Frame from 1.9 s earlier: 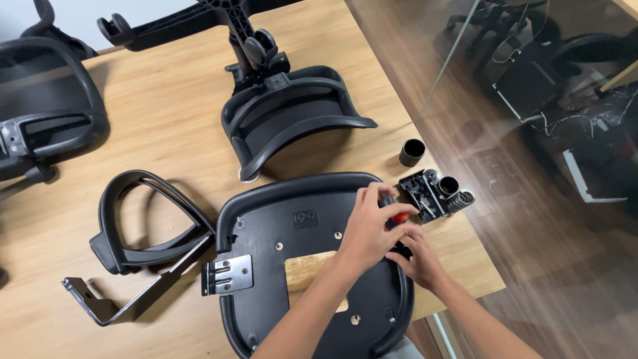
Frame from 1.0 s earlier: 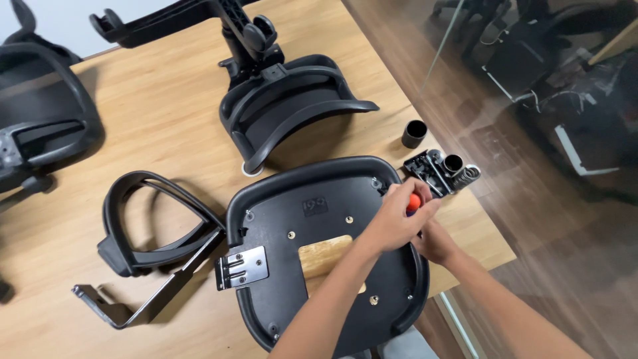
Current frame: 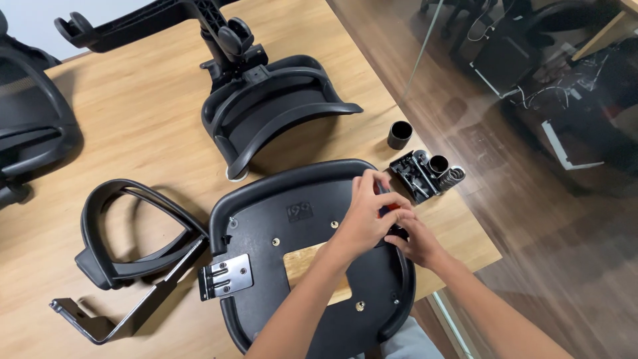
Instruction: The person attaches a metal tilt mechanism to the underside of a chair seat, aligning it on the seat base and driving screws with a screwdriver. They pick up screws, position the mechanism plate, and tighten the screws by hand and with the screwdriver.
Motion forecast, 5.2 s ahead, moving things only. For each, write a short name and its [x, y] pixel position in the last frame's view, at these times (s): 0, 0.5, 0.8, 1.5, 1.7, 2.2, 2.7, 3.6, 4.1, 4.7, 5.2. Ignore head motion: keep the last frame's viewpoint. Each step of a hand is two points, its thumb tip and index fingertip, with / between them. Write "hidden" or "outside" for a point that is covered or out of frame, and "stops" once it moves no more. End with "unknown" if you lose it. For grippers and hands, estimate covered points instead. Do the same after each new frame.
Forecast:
left hand: [408, 218]/[407, 209] [407, 216]/[407, 205] [392, 208]/[408, 195] [416, 218]/[420, 195] [404, 209]/[416, 200] [401, 213]/[415, 199] [397, 204]/[406, 191] [395, 210]/[415, 198] [396, 212]/[415, 200] [406, 217]/[410, 207] [396, 210]/[403, 195]
right hand: [386, 240]/[387, 219] [387, 239]/[391, 221] [388, 238]/[390, 224] [391, 241]/[392, 226] [388, 241]/[390, 219] [389, 240]/[391, 214] [389, 243]/[403, 211] stops

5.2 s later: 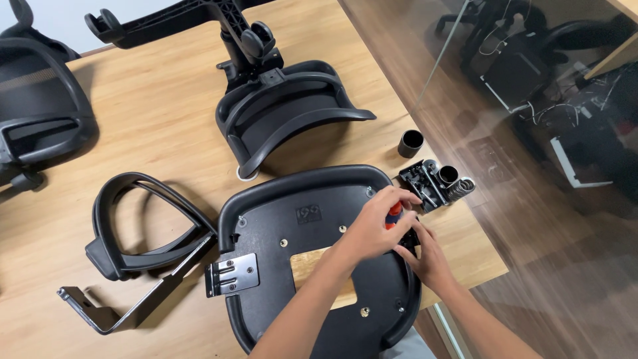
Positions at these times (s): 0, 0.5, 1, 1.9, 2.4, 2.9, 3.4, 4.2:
left hand: [407, 215]/[415, 200] [401, 209]/[415, 199] [405, 210]/[417, 194] [405, 218]/[411, 203] [413, 187]/[413, 198] [427, 190]/[418, 220] [404, 177]/[406, 205] [394, 174]/[401, 205]

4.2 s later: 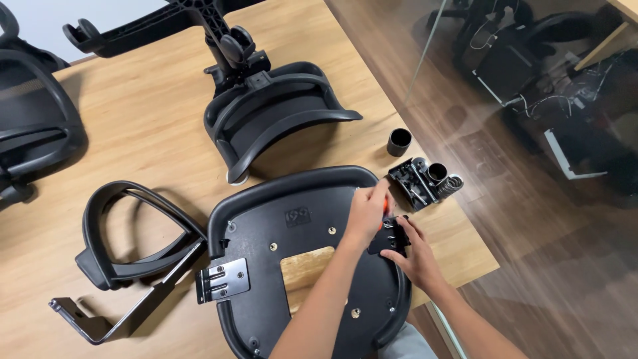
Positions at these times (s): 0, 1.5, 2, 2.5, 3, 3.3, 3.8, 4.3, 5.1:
orange and blue screwdriver: [386, 206] [385, 216] [364, 208] [312, 234] [316, 242] [318, 241] [320, 241] [321, 238] [320, 243]
small black screw: hidden hidden hidden hidden hidden hidden [371, 198] [378, 187] [371, 195]
left hand: [380, 175]/[387, 206] [402, 189]/[397, 215] [364, 171]/[363, 200] [297, 199]/[297, 209] [306, 216]/[305, 211] [311, 216]/[307, 213] [311, 215]/[311, 214] [310, 215]/[309, 212] [312, 222]/[312, 219]
right hand: [384, 254]/[400, 219] [383, 252]/[396, 219] [383, 250]/[395, 218] [389, 237]/[398, 216] [381, 202]/[379, 191] [372, 201]/[364, 192] [372, 199]/[370, 196] [381, 187]/[377, 189] [379, 194]/[371, 190]

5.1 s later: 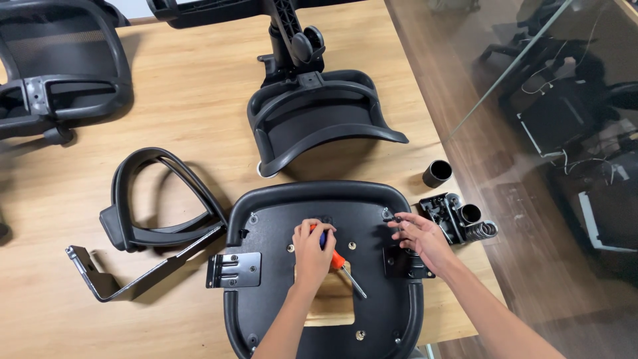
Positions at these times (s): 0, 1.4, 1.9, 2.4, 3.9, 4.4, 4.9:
small black screw: [396, 220] [391, 221] [392, 222] [401, 218] [410, 247] stops
left hand: [332, 234]/[333, 232] [332, 237]/[332, 234] [331, 237]/[332, 235] [330, 236]/[330, 234] [377, 235]/[376, 224] [390, 224]/[392, 218] [391, 224]/[392, 216]
right hand: [405, 222]/[396, 216] [412, 221]/[402, 212] [411, 220]/[403, 212] [400, 227]/[397, 214] [413, 254]/[413, 244] stops

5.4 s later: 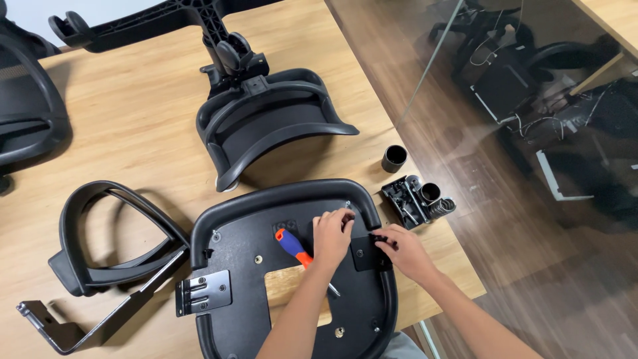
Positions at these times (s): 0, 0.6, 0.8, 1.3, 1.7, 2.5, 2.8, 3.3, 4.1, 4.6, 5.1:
orange and blue screwdriver: [303, 257] [303, 257] [302, 263] [303, 262] [320, 246] [362, 215] [370, 213] [397, 231] [410, 221] [398, 215] [387, 210]
left hand: [353, 223]/[353, 217] [302, 231]/[299, 218] [289, 239]/[272, 222] [302, 238]/[286, 226] [316, 228]/[309, 208] [365, 209]/[356, 183] [375, 216]/[370, 188] [408, 237]/[406, 211] [423, 232]/[428, 215] [418, 207]/[414, 219] [416, 193]/[393, 218]
right hand: [377, 244]/[373, 233] [377, 247]/[374, 234] [377, 245]/[374, 236] [377, 246]/[378, 237] [378, 246]/[378, 238] [375, 247]/[378, 239] [378, 248]/[379, 240] [391, 251]/[388, 245] [385, 247]/[389, 248] [381, 249]/[391, 249] [377, 245]/[383, 240]

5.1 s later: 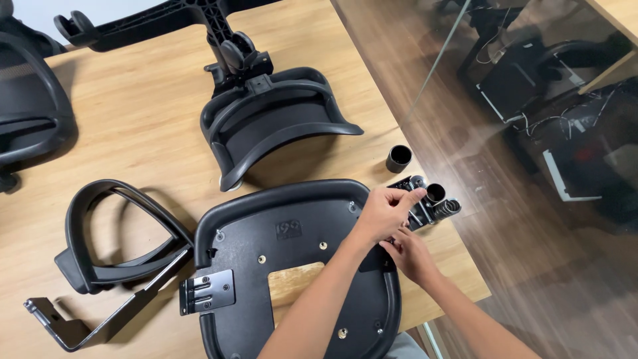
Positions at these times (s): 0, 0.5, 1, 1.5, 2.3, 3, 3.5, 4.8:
orange and blue screwdriver: [396, 209] [399, 209] [410, 210] [408, 213] [401, 209] [406, 216] stops
left hand: [424, 192]/[400, 217] [420, 190]/[405, 204] [445, 201]/[413, 217] [421, 204]/[418, 203] [425, 216]/[397, 198] [427, 227]/[424, 208] [410, 212]/[422, 205] [405, 217]/[426, 209]
right hand: [382, 244]/[388, 240] [390, 248]/[390, 235] [388, 246]/[391, 249] [395, 245]/[393, 240] [389, 245]/[393, 242] [397, 249]/[398, 247] [389, 246]/[398, 243] [389, 244]/[394, 243]

